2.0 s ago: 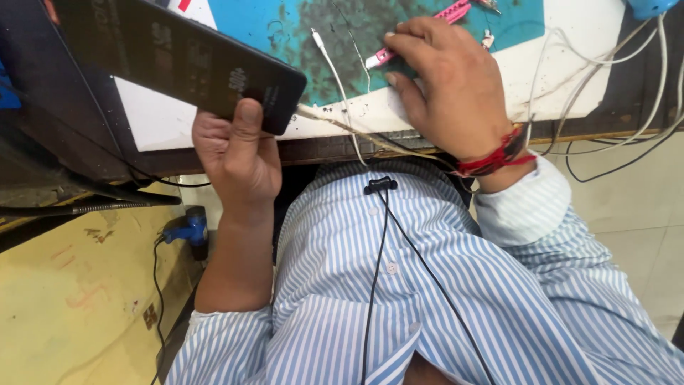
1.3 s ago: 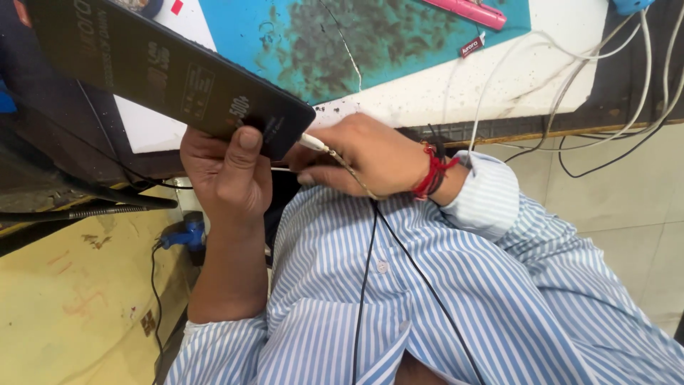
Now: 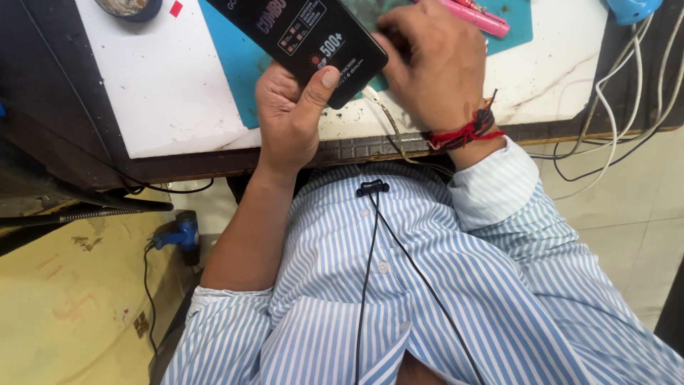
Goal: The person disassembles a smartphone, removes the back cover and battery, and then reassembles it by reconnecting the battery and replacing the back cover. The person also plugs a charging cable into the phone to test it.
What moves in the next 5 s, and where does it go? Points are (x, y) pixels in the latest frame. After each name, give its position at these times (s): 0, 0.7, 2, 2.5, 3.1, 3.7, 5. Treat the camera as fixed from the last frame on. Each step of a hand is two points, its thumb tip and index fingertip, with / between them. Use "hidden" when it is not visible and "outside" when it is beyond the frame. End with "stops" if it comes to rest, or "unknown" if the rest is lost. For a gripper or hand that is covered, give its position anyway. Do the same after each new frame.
black smartphone with printed screen film: (294, 24) (318, 33) (330, 27) (297, 21) (302, 22) (321, 33) (327, 35)
worn beige charging cable with white plug: (391, 123) (391, 123) (391, 123) (365, 85) (367, 86) (383, 131) (383, 131)
left hand: (332, 73)/(334, 62) (343, 80)/(348, 70) (347, 81)/(343, 60) (325, 64)/(313, 52) (330, 66)/(318, 53) (342, 78)/(334, 54) (348, 81)/(341, 58)
right hand: (380, 35)/(389, 21) (372, 81)/(367, 65) (375, 73)/(372, 64) (357, 90)/(366, 92) (356, 91)/(369, 94) (383, 68)/(376, 54) (381, 71)/(381, 71)

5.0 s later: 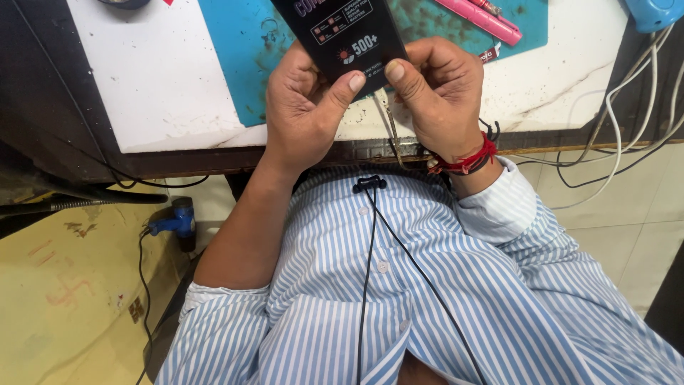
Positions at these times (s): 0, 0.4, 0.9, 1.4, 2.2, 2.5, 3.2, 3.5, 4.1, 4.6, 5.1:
black smartphone with printed screen film: (338, 27) (338, 27) (338, 26) (340, 27) (339, 26) (339, 26) (339, 28) (339, 30) (280, 113) (281, 121) (282, 118)
right hand: (394, 68)/(392, 67) (395, 67)/(393, 67) (394, 69)/(392, 66) (396, 69)/(393, 67) (395, 69)/(393, 67) (395, 70)/(393, 67) (395, 71)/(393, 68) (391, 78)/(394, 69) (363, 139)/(390, 92) (383, 128)/(370, 100) (381, 132)/(371, 100)

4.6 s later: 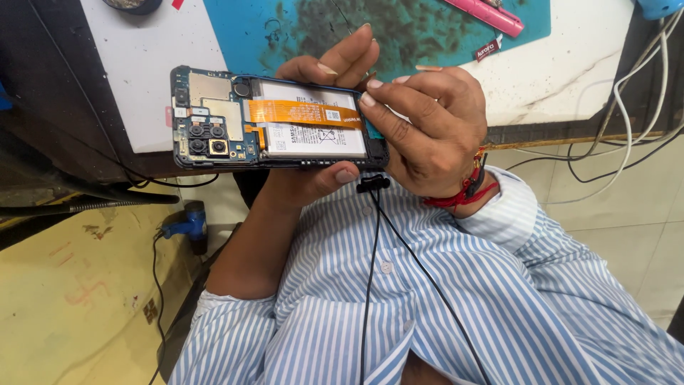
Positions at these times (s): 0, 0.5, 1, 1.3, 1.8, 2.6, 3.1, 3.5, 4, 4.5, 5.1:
black smartphone with printed screen film: (278, 120) (280, 117) (308, 76) (342, 43) (344, 44) (367, 156) (367, 150) (368, 150) (355, 105) (345, 91) (338, 89)
right hand: (380, 125)/(366, 97) (379, 129)/(367, 97) (360, 123)/(366, 93) (372, 118)/(365, 107) (374, 119)/(365, 105) (416, 133)/(418, 98) (419, 132)/(416, 98) (422, 128)/(416, 99) (397, 127)/(406, 114) (388, 136)/(392, 127) (389, 139)/(386, 125)

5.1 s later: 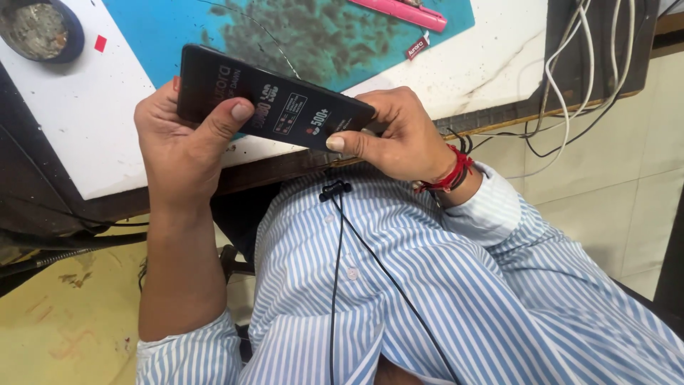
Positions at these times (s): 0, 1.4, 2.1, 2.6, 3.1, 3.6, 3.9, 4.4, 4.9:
black smartphone with printed screen film: (274, 105) (275, 75) (282, 113) (318, 124) (297, 110) (287, 108) (289, 107) (287, 98) (328, 80)
left hand: (242, 102)/(237, 97) (253, 95)/(276, 86) (319, 135)/(310, 89) (347, 147)/(350, 132) (340, 140)/(331, 108) (338, 141)/(310, 81) (344, 146)/(337, 105) (359, 151)/(269, 64) (381, 157)/(256, 60)
right hand: (334, 144)/(330, 132) (326, 122)/(315, 110) (299, 128)/(295, 110) (302, 127)/(310, 113) (292, 177)/(293, 102) (294, 206)/(285, 109) (284, 240)/(283, 115) (310, 133)/(302, 89) (344, 99)/(327, 72)

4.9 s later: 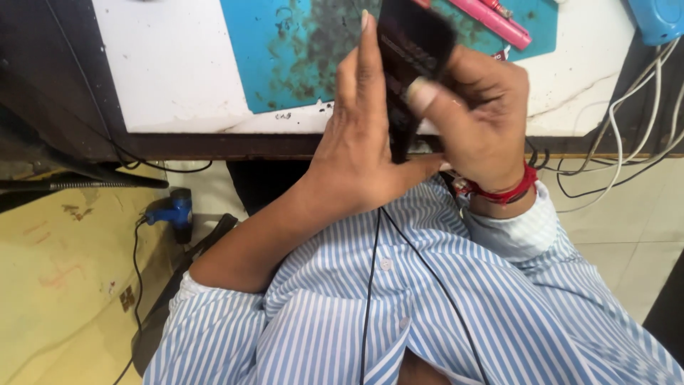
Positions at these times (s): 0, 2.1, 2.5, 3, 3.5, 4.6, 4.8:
black smartphone with printed screen film: (411, 64) (382, 33) (386, 24) (392, 12) (391, 18) (387, 14) (386, 14)
left hand: (437, 155)/(353, 25) (331, 19)/(404, 44) outside outside (267, 18)/outside (261, 26)/outside (262, 27)/outside
right hand: (424, 86)/(410, 56) (409, 20)/(406, 16) (384, 117)/(387, 106) (395, 130)/(419, 97) (463, 109)/(522, 27) (454, 87)/(478, 10) (452, 87)/(478, 14)

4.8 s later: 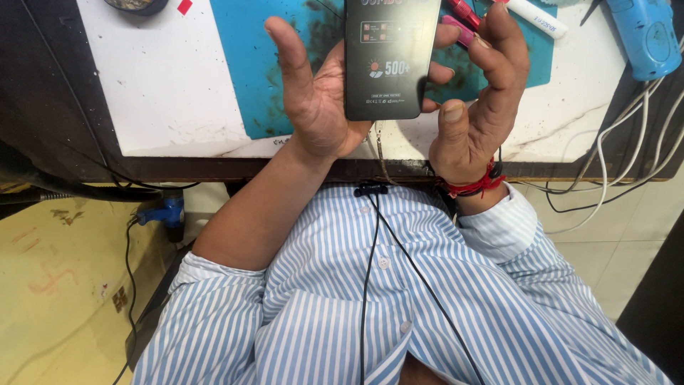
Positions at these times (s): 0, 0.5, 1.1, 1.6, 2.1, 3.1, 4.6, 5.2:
black smartphone with printed screen film: (389, 37) (394, 18) (425, 7) (424, 25) (388, 6) outside (391, 2) (363, 2)
left hand: (266, 45)/(415, 19) (269, 41)/(417, 16) (291, 20)/(434, 35) (312, 50)/(435, 52) (276, 21)/(414, 14) (296, 17)/(395, 9) (339, 17)/(402, 13) (388, 48)/(409, 0)
right hand: (450, 110)/(476, 42) (451, 105)/(473, 39) outside outside outside (431, 53)/(436, 4) (436, 54)/(441, 8) (408, 101)/(421, 97)

